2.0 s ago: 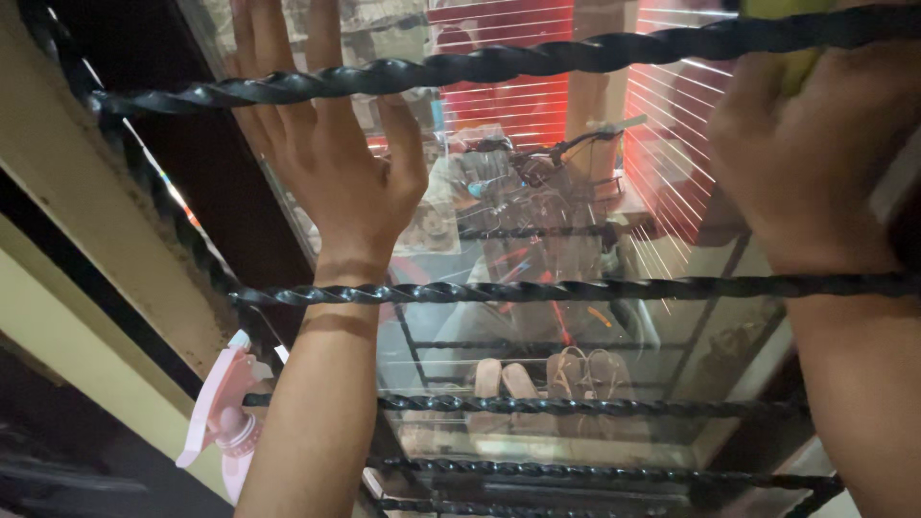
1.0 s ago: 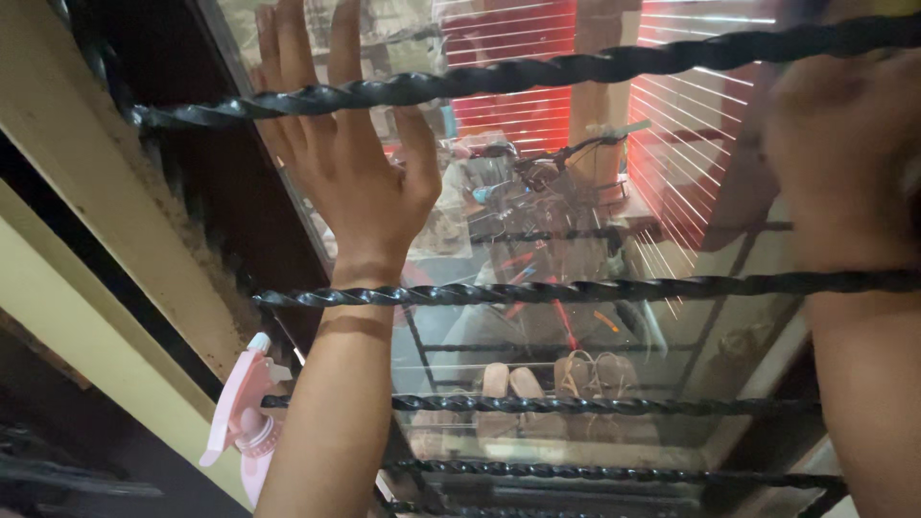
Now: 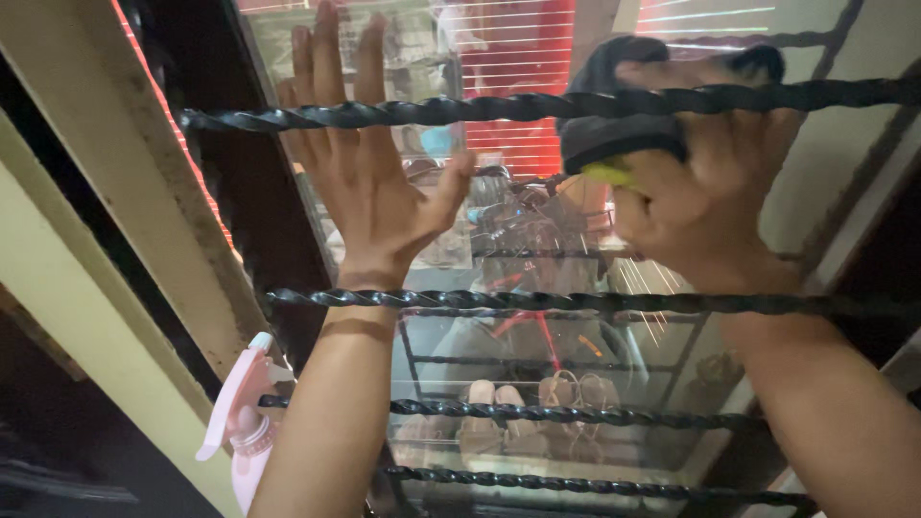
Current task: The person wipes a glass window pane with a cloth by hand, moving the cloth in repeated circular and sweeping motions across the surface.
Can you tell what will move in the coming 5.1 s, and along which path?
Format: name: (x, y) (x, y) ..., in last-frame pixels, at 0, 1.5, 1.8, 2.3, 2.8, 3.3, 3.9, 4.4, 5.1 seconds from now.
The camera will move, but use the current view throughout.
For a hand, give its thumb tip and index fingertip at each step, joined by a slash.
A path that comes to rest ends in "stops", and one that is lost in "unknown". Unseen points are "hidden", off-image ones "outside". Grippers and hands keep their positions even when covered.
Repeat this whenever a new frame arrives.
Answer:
dark grey and yellow cloth: (633, 108) (775, 64) (778, 67) (753, 82) (741, 82) (666, 101) (686, 108) (730, 82) (697, 81)
left hand: (468, 141)/(370, 42) (502, 154)/(410, 40) (502, 154)/(411, 40) (502, 154)/(414, 41) (478, 156)/(443, 50) (413, 142)/(432, 101) (389, 145)/(428, 118) (407, 155)/(435, 134) (403, 153)/(434, 140)
right hand: (628, 155)/(625, 145) (769, 139)/(757, 103) (768, 143)/(770, 90) (705, 184)/(746, 93) (666, 173)/(701, 128) (678, 155)/(689, 119) (679, 148)/(691, 121) (701, 151)/(715, 115) (674, 144)/(681, 107)

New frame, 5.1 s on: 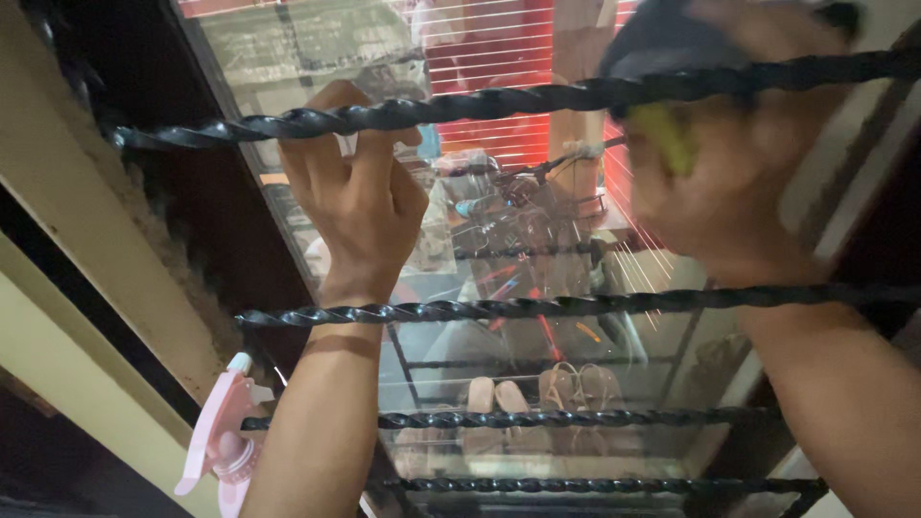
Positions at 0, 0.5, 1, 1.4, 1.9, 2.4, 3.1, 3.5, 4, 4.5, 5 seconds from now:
dark grey and yellow cloth: (676, 65) (662, 83) (651, 91) (721, 77) (697, 82) (693, 87) (758, 90) (711, 71) (672, 77) (656, 90) (632, 107)
left hand: (375, 154)/(406, 139) (390, 151)/(383, 103) (385, 154)/(379, 108) (379, 153)/(374, 110) (384, 149)/(375, 108) (386, 148)/(374, 99) (391, 147)/(375, 83) (388, 149)/(367, 61) stops
right hand: (656, 132)/(661, 93) (675, 139)/(687, 102) (692, 143)/(682, 107) (700, 126)/(709, 111) (670, 143)/(694, 116) (674, 145)/(700, 107) (703, 136)/(723, 110) (682, 134)/(696, 113) (670, 136)/(679, 122) (676, 144)/(683, 131) (655, 154)/(663, 130)

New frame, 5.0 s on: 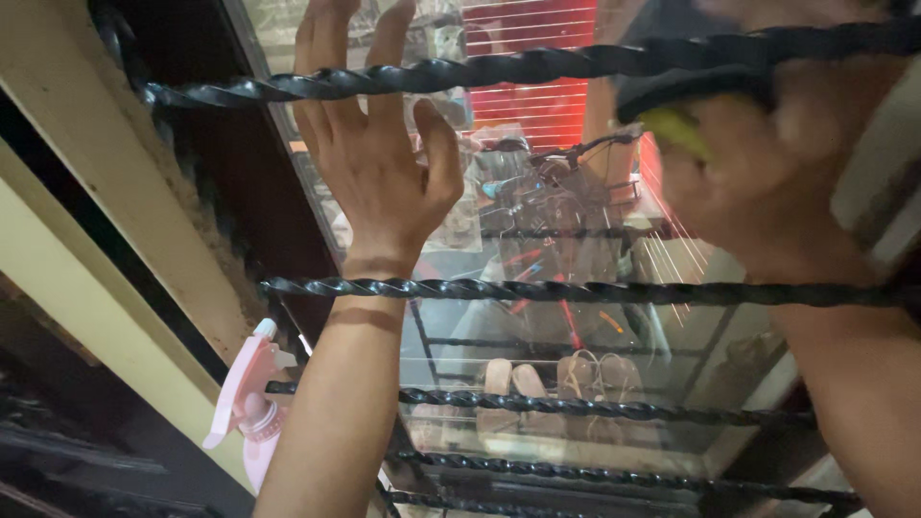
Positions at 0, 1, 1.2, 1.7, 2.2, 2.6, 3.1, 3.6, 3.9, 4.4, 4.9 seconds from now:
dark grey and yellow cloth: (691, 69) (722, 45) (821, 27) (855, 32) (822, 32) (731, 41) (705, 53) (706, 51) (802, 46) (812, 30) (705, 57)
right hand: (714, 123)/(725, 95) (722, 94)/(733, 58) (755, 90)/(773, 54) (765, 97)/(784, 64) (795, 89)/(792, 48) (730, 104)/(740, 65) (713, 121)/(714, 84) (718, 125)/(728, 107) (753, 108)/(761, 76) (750, 108)/(760, 80) (691, 126)/(709, 99)

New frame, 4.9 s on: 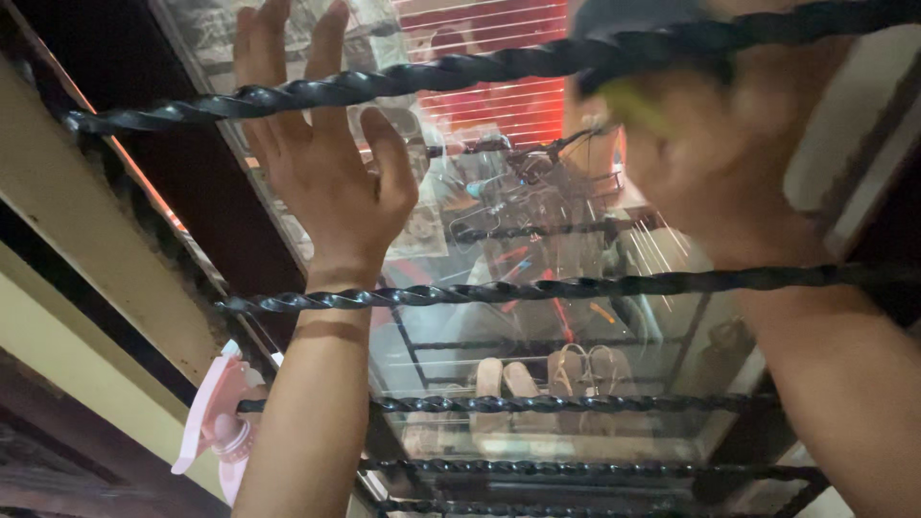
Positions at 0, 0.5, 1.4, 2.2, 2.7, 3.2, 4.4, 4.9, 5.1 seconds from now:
dark grey and yellow cloth: (648, 50) (648, 61) (645, 66) (758, 16) (748, 20) (790, 15) (678, 54) (726, 52) (615, 81)
left hand: (365, 118)/(336, 18) (369, 109)/(328, 26) (368, 113)/(333, 19) (367, 119)/(335, 16) (370, 122)/(336, 23) (369, 120)/(332, 25) (366, 114)/(332, 41) stops
right hand: (639, 119)/(654, 92) (676, 125)/(689, 99) (667, 103)/(667, 76) (693, 83)/(705, 54) (696, 96)/(713, 50) (700, 103)/(714, 78) (655, 102)/(687, 74) (667, 122)/(695, 87) (624, 133)/(642, 102)

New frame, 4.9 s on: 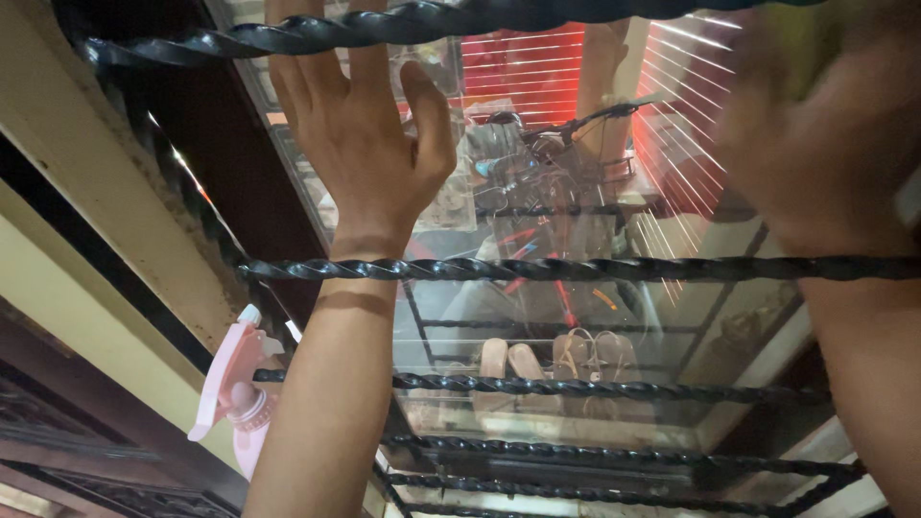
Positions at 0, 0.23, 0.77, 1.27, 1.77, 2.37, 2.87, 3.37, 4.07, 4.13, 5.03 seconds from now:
dark grey and yellow cloth: (799, 29) (675, 54) (653, 69) (782, 41) (851, 46) (732, 49) (755, 44) (815, 42) (709, 43) (709, 42) (768, 48)
left hand: (409, 73)/outside (411, 71)/outside (413, 73)/outside (412, 74)/outside (411, 79)/outside (411, 76)/outside (409, 77)/outside (410, 75)/outside (407, 71)/outside (407, 71)/outside (413, 79)/(385, 0)
right hand: (723, 103)/(758, 67) (677, 112)/(701, 78) (665, 119)/(678, 90) (755, 104)/(772, 71) (769, 99)/(792, 59) (738, 113)/(758, 71) (724, 98)/(761, 60) (736, 101)/(781, 62) (704, 95)/(739, 58) (702, 94)/(735, 57) (716, 99)/(747, 60)

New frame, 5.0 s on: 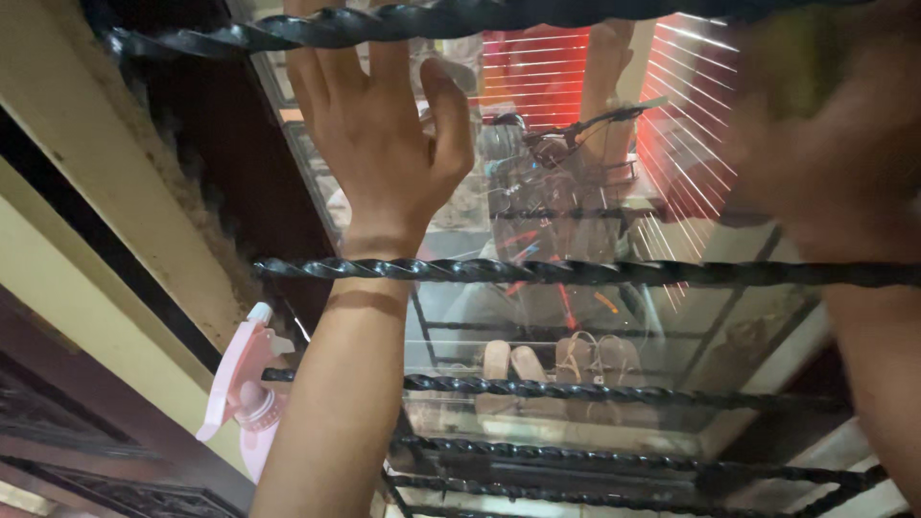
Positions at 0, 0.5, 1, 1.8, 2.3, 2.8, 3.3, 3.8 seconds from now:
dark grey and yellow cloth: (799, 43) (768, 38) (838, 34) (663, 74) (654, 75) (704, 55) (807, 43) (853, 32)
left hand: (430, 76)/outside (429, 71)/outside (426, 72)/outside (430, 72)/outside (427, 74)/outside stops
right hand: (742, 97)/(777, 56) (739, 87)/(770, 46) (759, 83)/(793, 40) (706, 104)/(723, 66) (713, 107)/(727, 69) (737, 88)/(753, 48) (749, 85)/(765, 43) (768, 75)/(785, 30)

